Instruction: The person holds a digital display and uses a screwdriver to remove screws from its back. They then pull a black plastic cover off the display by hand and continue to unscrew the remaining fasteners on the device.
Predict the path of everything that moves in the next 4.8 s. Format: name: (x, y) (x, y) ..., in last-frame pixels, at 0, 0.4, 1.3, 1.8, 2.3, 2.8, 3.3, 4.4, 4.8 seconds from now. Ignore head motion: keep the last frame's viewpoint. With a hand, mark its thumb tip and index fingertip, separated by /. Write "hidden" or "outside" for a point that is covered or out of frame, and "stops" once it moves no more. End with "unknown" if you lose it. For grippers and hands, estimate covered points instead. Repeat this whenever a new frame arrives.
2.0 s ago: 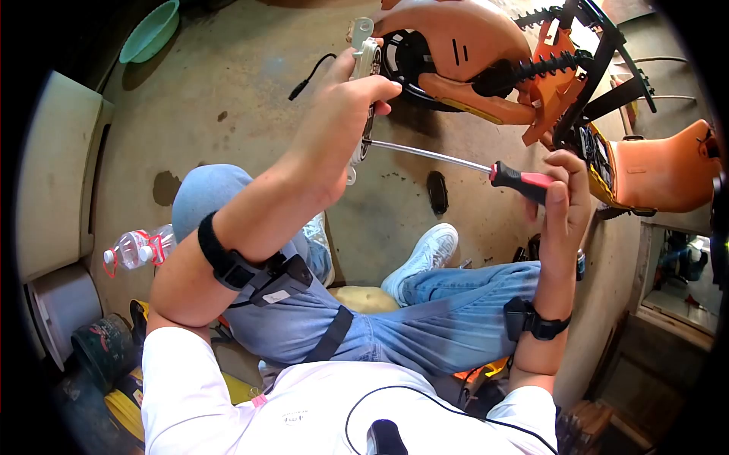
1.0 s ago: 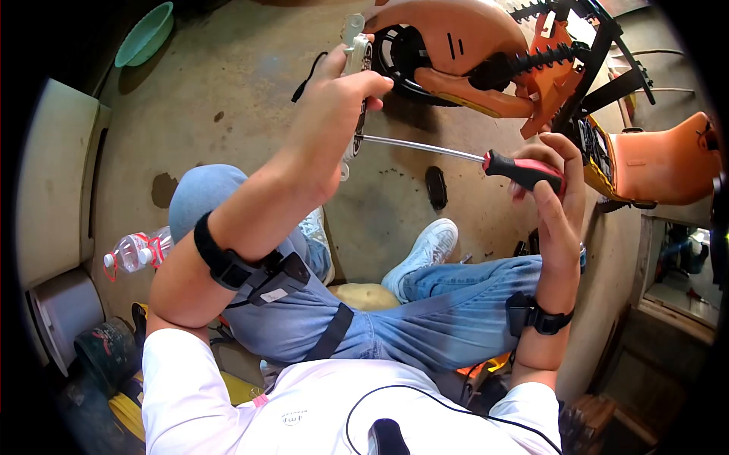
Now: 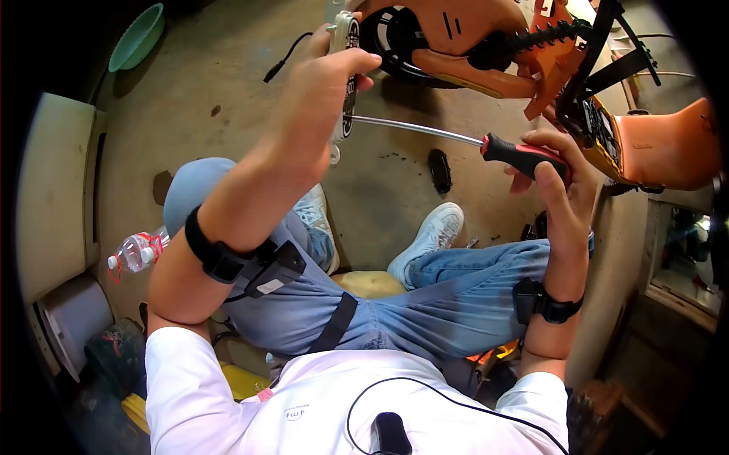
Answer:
oval digital display unit: (346, 84) (346, 75) (354, 130) (357, 127) (332, 100) (334, 77) (351, 72) (345, 21) (328, 37)
red and black screwdriver: (476, 142) (471, 139) (446, 159) (440, 164) (451, 131) (524, 101) stops
left hand: (375, 55)/(367, 24) (378, 54)/(368, 25) (382, 75)/(387, 52) (388, 73)/(395, 44) (367, 56)/(373, 13) (346, 15)/(343, 8) (370, 17)/(367, 2) (392, 38)/outside (379, 8)/outside
right hand: (541, 160)/(532, 131) (535, 149)/(516, 135) (447, 152)/(457, 146) (439, 161)/(449, 155) (469, 123)/(474, 120) (594, 137)/(570, 117) (595, 137)/(571, 118) (589, 147)/(585, 115) (603, 145)/(591, 117)

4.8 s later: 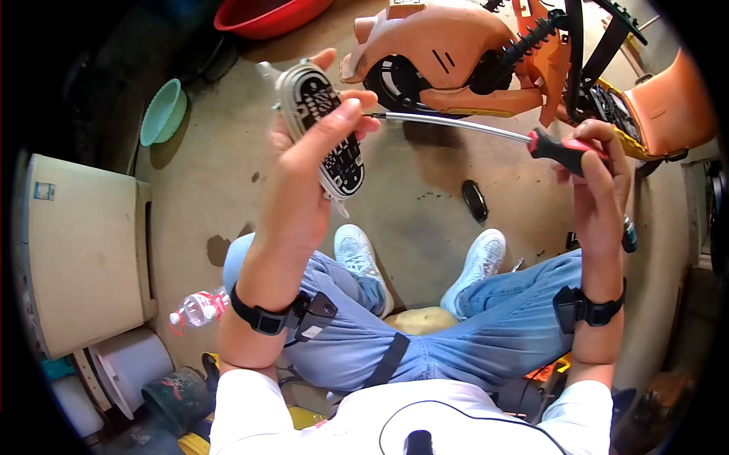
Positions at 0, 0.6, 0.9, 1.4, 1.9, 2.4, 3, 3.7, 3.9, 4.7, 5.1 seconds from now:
oval digital display unit: (322, 131) (305, 126) (298, 125) (289, 124) (300, 123) (315, 125) (316, 126) (318, 125) (316, 124) (320, 126) (324, 128)
red and black screwdriver: (513, 135) (556, 115) (529, 150) (511, 157) (506, 157) (499, 158) (494, 153) (487, 156) stops
left hand: (350, 99)/(331, 58) (298, 123)/(297, 34) (302, 121)/(290, 36) (306, 118)/(277, 42) (330, 119)/(290, 43) (359, 117)/(305, 46) (363, 116)/(304, 48) (361, 118)/(311, 53) (361, 116)/(308, 52) (363, 119)/(316, 54) (363, 119)/(317, 56)
right hand: (592, 150)/(578, 122) (630, 142)/(607, 118) (614, 160)/(597, 133) (591, 172)/(582, 141) (580, 170)/(576, 146) (571, 175)/(569, 147) (591, 155)/(564, 120) (557, 156)/(550, 130) (569, 147)/(551, 120) (559, 160)/(550, 117) (554, 151)/(546, 126)

